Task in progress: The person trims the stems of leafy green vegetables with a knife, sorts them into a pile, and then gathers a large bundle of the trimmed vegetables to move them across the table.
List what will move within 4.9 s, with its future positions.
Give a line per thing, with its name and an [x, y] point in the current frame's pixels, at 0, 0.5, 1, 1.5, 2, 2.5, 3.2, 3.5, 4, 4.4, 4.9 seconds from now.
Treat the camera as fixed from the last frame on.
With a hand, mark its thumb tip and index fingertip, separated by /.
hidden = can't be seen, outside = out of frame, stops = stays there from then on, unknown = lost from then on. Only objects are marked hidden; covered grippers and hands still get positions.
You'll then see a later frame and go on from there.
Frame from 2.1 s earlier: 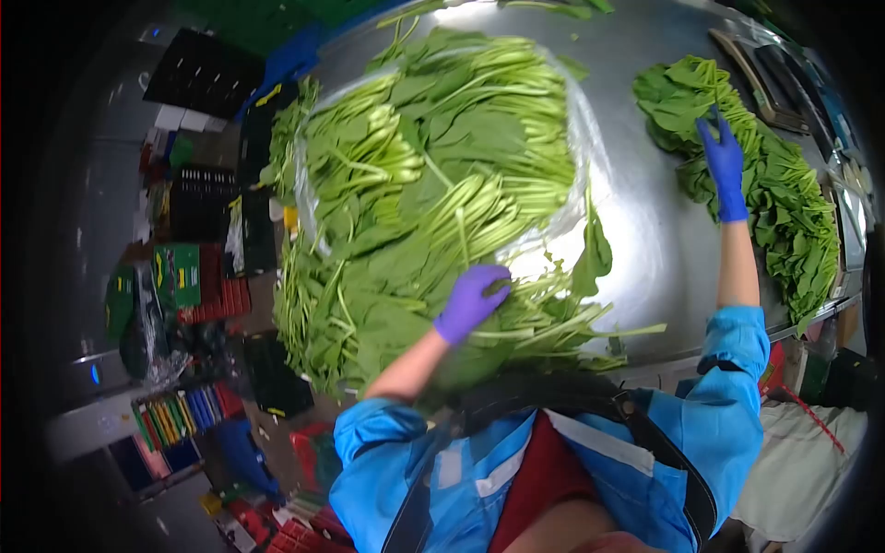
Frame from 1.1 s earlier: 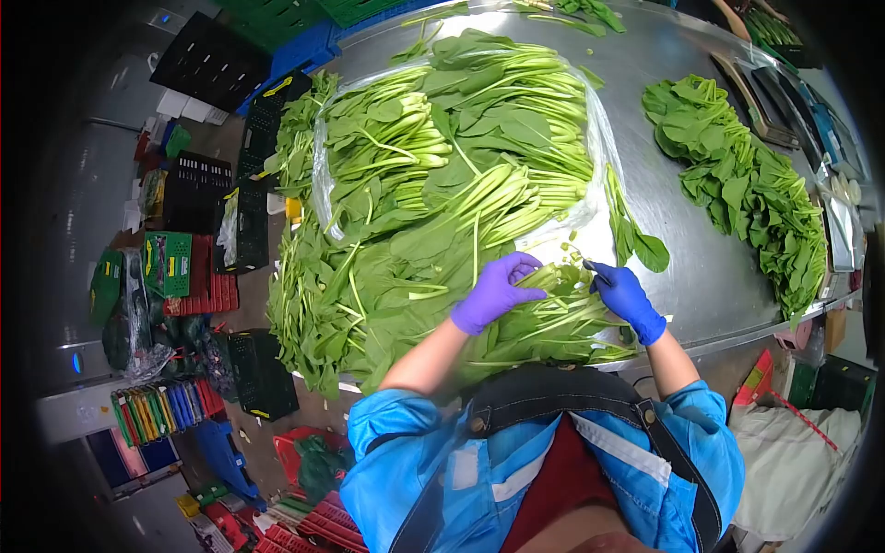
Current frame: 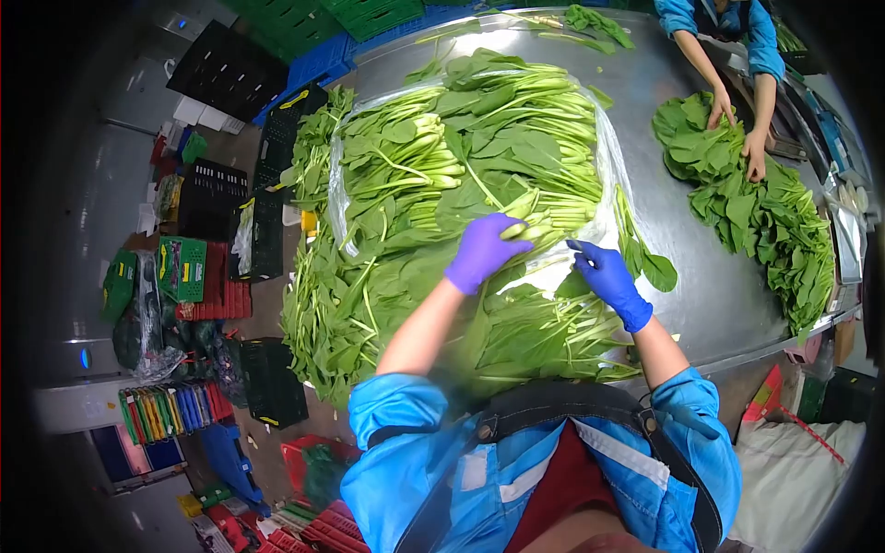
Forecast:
curved knife with wooden handle: [582, 254] [566, 246] [531, 240] [573, 240] [567, 261] [558, 302] [585, 296] [564, 241] [566, 270] [553, 271] [553, 267]
bunch of leafy greens: [477, 270] [447, 283] [422, 284] [479, 290] [468, 309] [487, 330] [430, 276] [476, 289] [488, 319] [496, 310] [488, 301]
left hand: [530, 247]/[521, 224] [504, 253]/[498, 238] [445, 255]/[440, 229] [520, 277]/[514, 260] [504, 295]/[498, 277] [526, 323]/[527, 301] [500, 262]/[495, 262] [549, 286]/[544, 282] [518, 311]/[518, 286] [531, 308]/[533, 281] [517, 299]/[517, 274]
right hand: [573, 261]/[569, 243] [567, 255]/[553, 237] [533, 255]/[539, 244] [559, 240]/[554, 213] [555, 268]/[548, 235] [548, 309]/[535, 295] [573, 309]/[578, 304] [568, 255]/[567, 239] [554, 290]/[562, 280] [552, 281]/[536, 249] [535, 275]/[527, 253]

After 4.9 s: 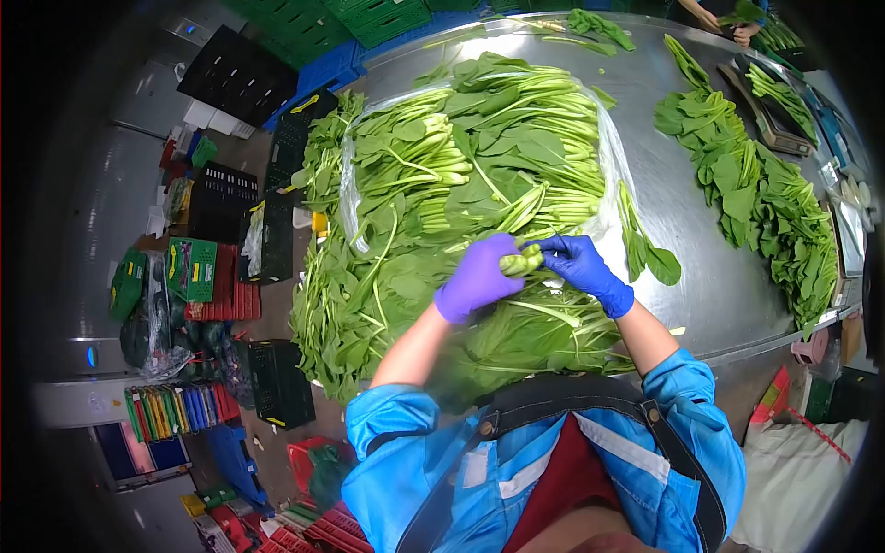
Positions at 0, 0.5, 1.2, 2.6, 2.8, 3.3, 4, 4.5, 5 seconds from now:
curved knife with wooden handle: [557, 254] [566, 242] [568, 251] [582, 257] [624, 246] [601, 193] [589, 221] [583, 253] [571, 255]
bunch of leafy greens: [495, 288] [496, 279] [382, 260] [502, 318] [444, 293] [487, 290] [469, 303] [481, 305] [512, 304]
left hand: [523, 285]/[522, 261] [529, 279]/[530, 257] [327, 259]/[316, 205] [532, 328]/[545, 292] [464, 284]/[465, 241] [517, 271]/[539, 204] [489, 298]/[513, 251] [508, 291]/[526, 255] [539, 313]/[557, 260]
right hand: [540, 262]/[532, 242] [546, 246]/[545, 240] [575, 266]/[572, 248] [552, 276]/[544, 259] [588, 252]/[579, 248] [551, 213]/[543, 207] [569, 254]/[556, 249] [556, 245]/[558, 256] [570, 263]/[563, 250]

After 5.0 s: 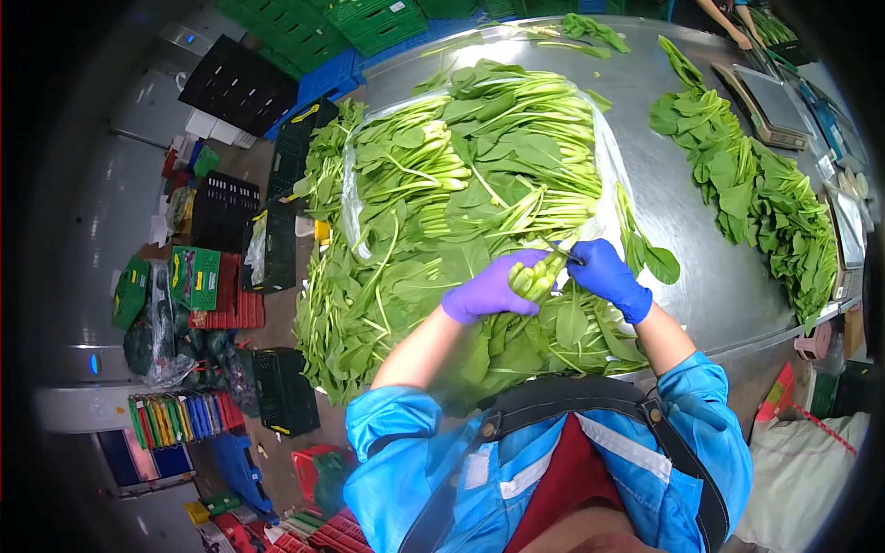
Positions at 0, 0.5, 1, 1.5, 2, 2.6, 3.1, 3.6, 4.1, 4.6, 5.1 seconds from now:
curved knife with wooden handle: [568, 256] [611, 252] [557, 229] [571, 243] [567, 246] [595, 240] [593, 234] [597, 228] [583, 208] [692, 154] [733, 135]
bunch of leafy greens: [512, 304] [479, 312] [453, 285] [475, 306] [512, 303] [503, 303] [486, 299] [512, 299] [543, 259] [608, 251] [709, 137]
left hand: [537, 312]/[554, 259] [496, 304]/[507, 267] [434, 278]/[450, 232] [496, 312]/[523, 246] [523, 318]/[541, 264] [515, 322]/[545, 262] [498, 306]/[519, 247] [522, 286]/[556, 232] [523, 187]/[541, 153] [612, 166]/[592, 147] [587, 225]/[590, 216]
right hand: [568, 263]/[561, 251] [580, 256]/[580, 261] [551, 237]/[543, 224] [559, 263]/[560, 259] [573, 253]/[549, 222] [557, 258]/[549, 249] [578, 236]/[586, 232] [582, 196]/[571, 192] [561, 240]/[547, 203] [595, 230]/[588, 207] [725, 119]/[728, 122]

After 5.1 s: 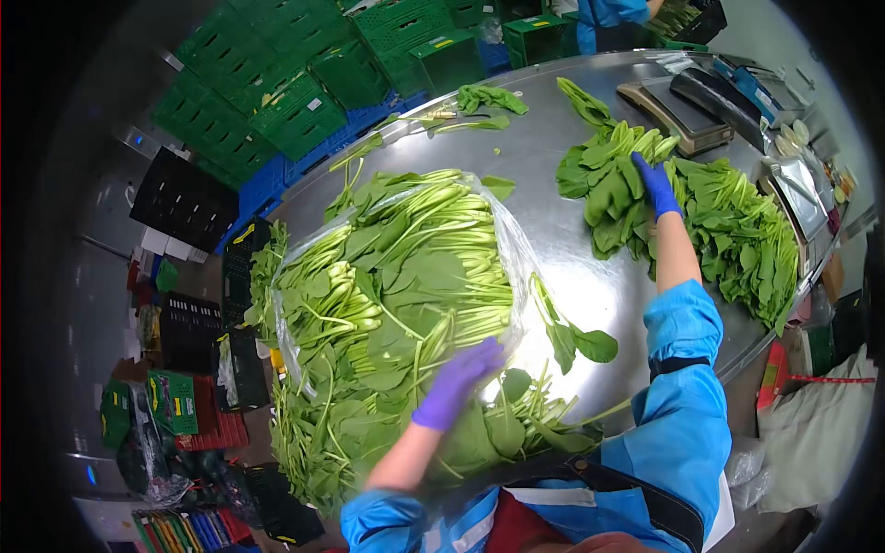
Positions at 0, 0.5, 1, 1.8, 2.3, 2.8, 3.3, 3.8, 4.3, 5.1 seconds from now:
curved knife with wooden handle: [650, 169] [651, 241] [695, 262] [690, 275] [686, 284] [614, 295] [630, 236] [619, 227] [526, 434] [525, 397]
single leafy green stalk: hidden [644, 237] [620, 294] [565, 397] [557, 341] [525, 361] [616, 250] [602, 195] [577, 220] hidden
large green leaf with thin stem: hidden hidden [667, 225] [768, 335] [690, 387] [663, 367] [643, 366] stops
left hand: [484, 364]/[493, 343] [486, 391]/[499, 375] [514, 385]/[530, 371] [591, 353]/[595, 344] [562, 327]/[563, 319] [530, 344]/[539, 334] [539, 299]/[530, 276] [470, 409]/[463, 395] [448, 347]/[436, 328] [485, 438]/[468, 422]
right hand: [638, 155]/[643, 154] [643, 233]/[647, 220] [678, 249]/[684, 242] [813, 360]/[817, 332] [673, 309]/[652, 267] [612, 312]/[595, 293] [609, 247]/[607, 244] [596, 214]/[592, 206] [510, 438]/[492, 444] [517, 413]/[507, 399]

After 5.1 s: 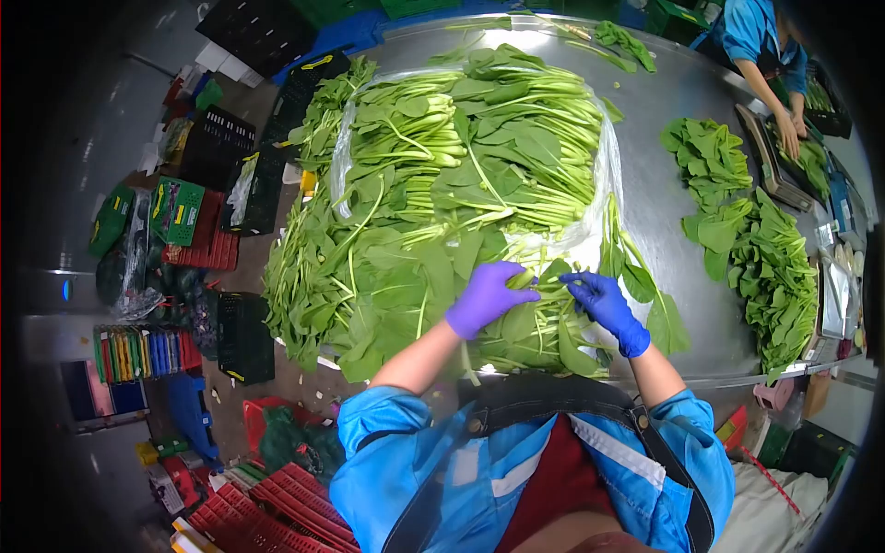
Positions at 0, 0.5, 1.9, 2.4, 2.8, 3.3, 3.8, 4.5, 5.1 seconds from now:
curved knife with wooden handle: [581, 285] [562, 296] hidden hidden [590, 204] [614, 275] [598, 310] [589, 280] [595, 240]
large handful of leafy greens: [519, 207] [519, 207] [521, 197] [549, 195] [495, 226] stops
small bunch of leafy greens: hidden hidden hidden hidden [481, 275] [540, 316] [528, 335] [525, 318] [493, 224]
left hand: [540, 301]/[526, 281] [527, 292]/[527, 281] [539, 201]/[548, 213] [597, 263]/[591, 248] [544, 287]/[546, 286] [552, 327]/[572, 291] [565, 330]/[566, 318] [551, 315]/[542, 297] [532, 209]/[524, 188]
right hand: [568, 297]/[563, 280] [541, 304]/[546, 295] [569, 209]/[583, 195] [630, 288]/[632, 249] [572, 204]/[575, 186] [595, 281]/[576, 272] [596, 312]/[585, 285] [571, 301]/[573, 301] [577, 238]/[567, 237]

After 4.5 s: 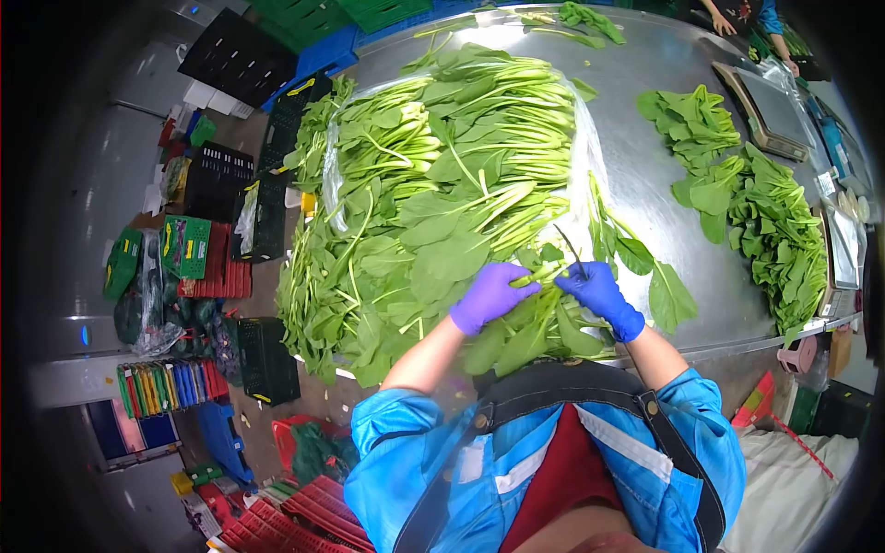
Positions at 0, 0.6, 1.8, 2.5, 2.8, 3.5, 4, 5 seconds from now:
curved knife with wooden handle: [575, 259] [575, 218] [583, 272] [552, 209] [575, 213] [567, 207] [577, 270] [558, 255]
small bunch of leafy greens: [514, 304] [476, 217] [499, 294] [469, 229] [471, 218] [444, 281] [524, 314] [511, 310]
left hand: [538, 298]/[530, 281] [511, 197]/[502, 178] [533, 287]/[527, 272] [504, 221]/[497, 210] [522, 218]/[526, 210] [457, 247]/[457, 231] [549, 299]/[549, 280] [540, 303]/[541, 274]
right hand: [559, 281]/[562, 281] [556, 218]/[548, 219] [568, 305]/[562, 298] [545, 207]/[544, 201] [565, 213]/[561, 207] [546, 217]/[543, 201] [578, 276]/[561, 245] [540, 280]/[543, 275]

